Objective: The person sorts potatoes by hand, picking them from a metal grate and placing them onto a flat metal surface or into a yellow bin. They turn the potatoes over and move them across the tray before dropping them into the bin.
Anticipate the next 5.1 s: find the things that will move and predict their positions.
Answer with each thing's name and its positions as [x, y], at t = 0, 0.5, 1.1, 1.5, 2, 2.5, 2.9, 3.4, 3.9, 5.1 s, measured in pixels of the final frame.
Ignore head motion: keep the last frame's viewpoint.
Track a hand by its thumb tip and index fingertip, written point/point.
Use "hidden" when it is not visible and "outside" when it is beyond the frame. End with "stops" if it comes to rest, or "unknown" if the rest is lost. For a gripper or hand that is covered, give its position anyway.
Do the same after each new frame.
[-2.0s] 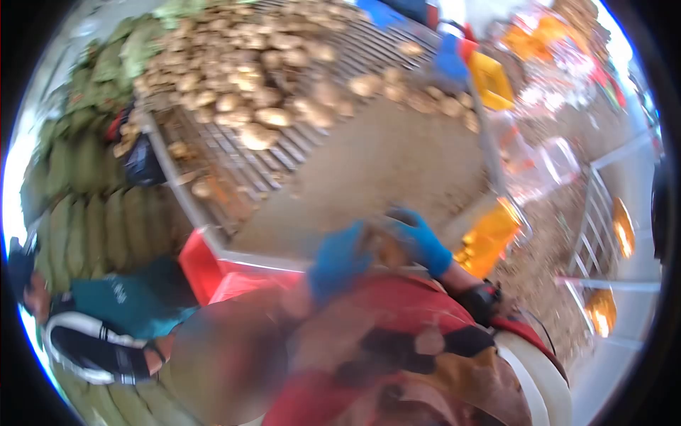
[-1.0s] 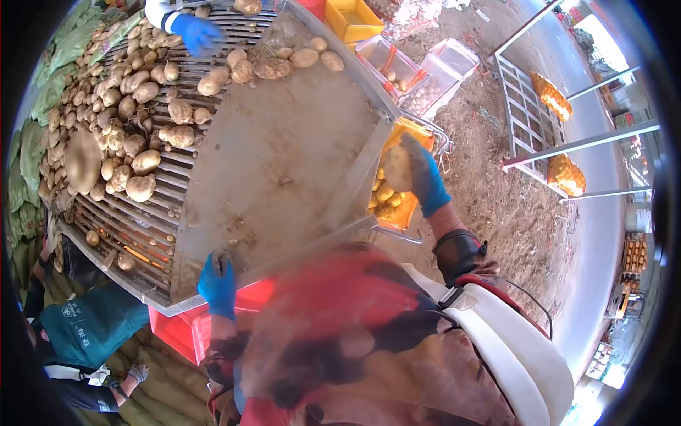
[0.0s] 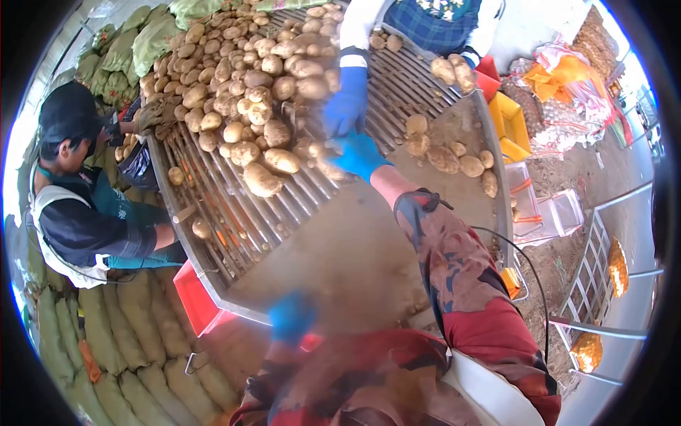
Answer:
oblong tan potato: [331, 165] [344, 207] [364, 277] [384, 298] [386, 320] hidden hidden hidden hidden hidden
large round brown potato: hidden hidden [332, 251] [355, 272] [370, 278] [363, 296] [357, 286] [356, 289] [469, 311] hidden
small round potato: [316, 149] [327, 197] [465, 265] stops
round speckled potato: [418, 144] [418, 144] [418, 144] [418, 144] [418, 144] [418, 144] [418, 144] [418, 144] [418, 144] [443, 284]
smooth oval potato: [417, 125] [417, 125] [417, 125] [417, 125] [417, 125] [417, 125] [417, 125] [417, 125] [417, 125] [471, 266]
left hand: [315, 299]/[305, 298] [315, 299]/[305, 298] [319, 295]/[317, 270] [344, 310]/[355, 291] [375, 322]/[373, 311] [351, 322]/[358, 308] [363, 323]/[358, 310] [347, 313]/[352, 303] [322, 307]/[318, 291] [319, 309]/[316, 295]
right hand: [328, 164]/[332, 141] [332, 204]/[322, 179] [366, 296]/[349, 280] [393, 304]/[378, 287] [416, 306]/[385, 310] [399, 332]/[374, 330] [390, 307]/[366, 317] [375, 326]/[371, 308] [488, 320]/[487, 309] [510, 297]/[489, 279]

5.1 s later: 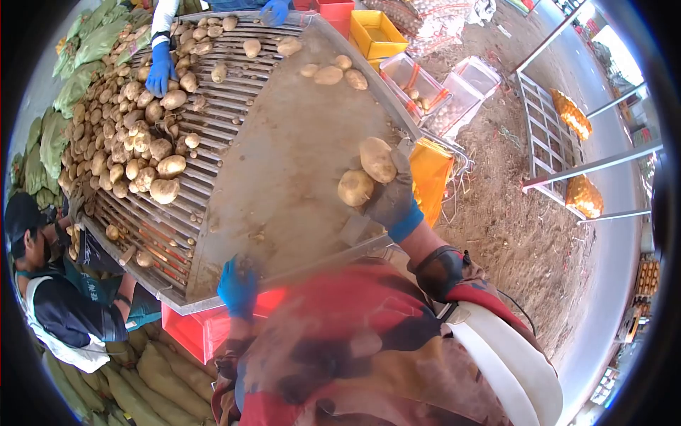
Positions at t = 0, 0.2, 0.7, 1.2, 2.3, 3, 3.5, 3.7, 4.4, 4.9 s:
small round potato: [370, 160] [370, 160] [372, 158] [290, 188] [242, 259] [233, 303] hidden hidden hidden hidden
round speckled potato: [355, 187] [401, 193] hidden hidden hidden hidden hidden hidden hidden hidden
smooth oval potato: [377, 159] [418, 174] hidden hidden hidden hidden hidden hidden hidden hidden
long rough-skinned potato: [164, 191] [164, 191] [164, 191] [164, 191] [164, 191] [164, 191] [164, 191] [164, 191] [170, 201] [164, 262]
pale oblong potato: [171, 166] [171, 166] [171, 166] [171, 166] [171, 166] [171, 166] [171, 166] [171, 166] [176, 222] [184, 264]
left hand: [249, 267]/[240, 256] [249, 267]/[241, 256] [248, 265]/[242, 256] [247, 263]/[238, 250] [219, 280]/[231, 280] [216, 319]/[213, 300] [209, 311]/[197, 303] [201, 281]/[190, 275] [203, 276]/[193, 274] [203, 278]/[198, 277]
right hand: [401, 150]/[367, 147] [431, 171]/[406, 165] [379, 158]/[383, 142] [288, 182]/[281, 173] [221, 263]/[216, 259] [241, 258]/[230, 249] [227, 225]/[217, 211] [183, 205]/[173, 189] [177, 214]/[164, 189] [169, 277]/[161, 248]

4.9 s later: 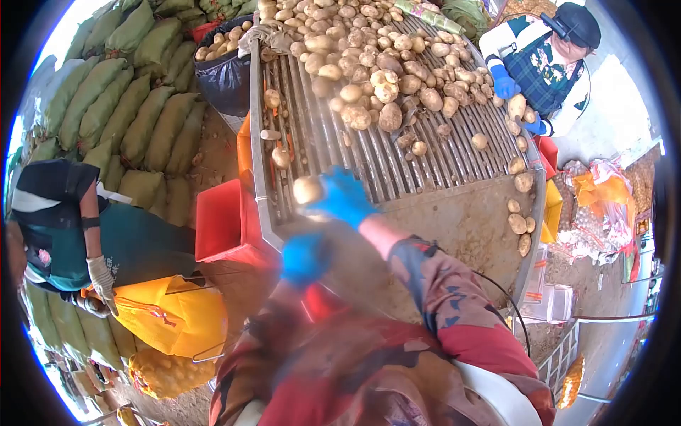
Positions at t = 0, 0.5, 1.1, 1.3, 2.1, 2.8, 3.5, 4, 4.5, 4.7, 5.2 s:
long rough-skinned potato: [309, 191] [290, 199] stops
pale oblong potato: [318, 212] [342, 199] [412, 268] [472, 310] hidden hidden hidden hidden hidden hidden hidden
large knobbly potato: [385, 85] [385, 85] [385, 85] [385, 85] [385, 85] [385, 85] [385, 85] [396, 93] [444, 177] [444, 217] [441, 291]
left hand: [328, 245]/[324, 239] [332, 242]/[313, 213] [329, 246]/[315, 217] [330, 247]/[317, 218] [330, 249]/[320, 224] [331, 245]/[321, 222] [331, 245]/[322, 223] [332, 244]/[324, 224] [330, 247]/[322, 230] [334, 242]/[322, 222] [412, 311]/[414, 261]
right hand: [306, 209]/[323, 182] [348, 183]/[336, 177] [426, 283]/[421, 263] [481, 312]/[479, 299] [434, 218]/[444, 199] [377, 115]/[380, 106] [391, 119]/[406, 97] [388, 105]/[404, 94] [476, 187]/[456, 171] [476, 234]/[455, 210] [474, 311]/[457, 259]

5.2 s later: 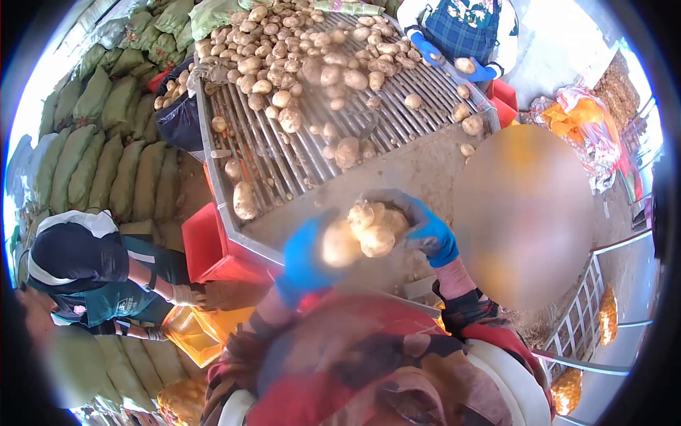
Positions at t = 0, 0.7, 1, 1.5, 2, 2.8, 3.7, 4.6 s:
large knobbly potato: [364, 231] [339, 249] [355, 269] [367, 280] [356, 277] [358, 270] [321, 253] [308, 214]
left hand: [351, 262]/[331, 211] [339, 271]/[326, 245] [360, 294]/[354, 249] [392, 303]/[399, 259] [356, 306]/[363, 265] [338, 274]/[341, 255] [326, 281]/[323, 255] [316, 252]/[284, 208]
right hand: [398, 240]/[369, 196] [352, 262]/[351, 215] [368, 249]/[358, 237] [374, 258]/[367, 254] [369, 259]/[363, 245] [357, 236]/[356, 236] [332, 254]/[323, 227] [340, 208]/[337, 181]

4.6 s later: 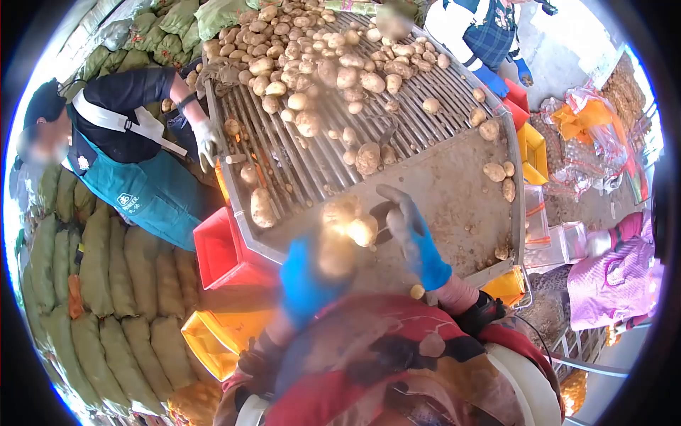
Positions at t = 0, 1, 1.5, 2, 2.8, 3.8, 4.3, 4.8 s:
large knobbly potato: [345, 231] [341, 227] [353, 228] [344, 240] [334, 253] [347, 260] [354, 281] [357, 288]
left hand: [352, 269]/[320, 225] [337, 270]/[321, 227] [333, 243]/[328, 222] [324, 253]/[315, 226] [328, 265]/[319, 236] [341, 277]/[344, 257] [354, 302]/[350, 280] [349, 301]/[348, 294]
right hand: [383, 227]/[375, 196] [364, 224]/[349, 196] [339, 247]/[356, 204] [353, 271]/[360, 223] [349, 284]/[350, 243] [364, 289]/[360, 245] [371, 301]/[361, 258] [371, 314]/[360, 263]

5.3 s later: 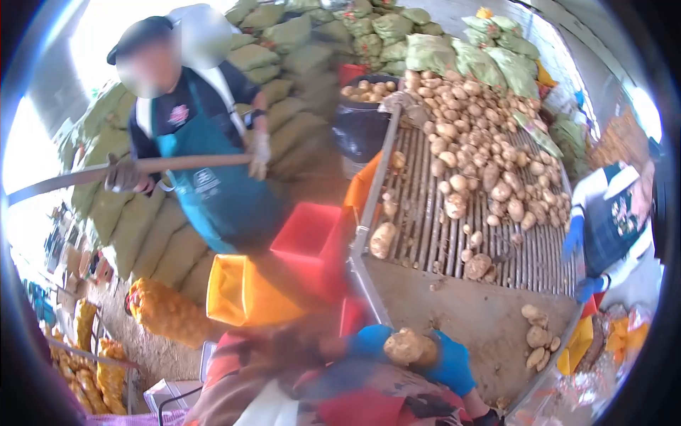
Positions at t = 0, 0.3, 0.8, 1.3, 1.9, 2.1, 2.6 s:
large knobbly potato: [411, 348] [410, 347] [407, 349] [404, 355] [455, 337] [464, 340] [463, 333]
left hand: [394, 351]/[394, 352] [395, 347]/[398, 348] [379, 345]/[381, 344] [393, 353]/[395, 353] [411, 294]/[418, 276] [404, 300]/[412, 284] [430, 323]/[447, 298]
right hand: [409, 365]/[426, 336] [418, 364]/[433, 336] [415, 363]/[425, 337] [412, 367]/[419, 343] [455, 346]/[449, 335] [466, 347]/[453, 338] [451, 347]/[454, 336]

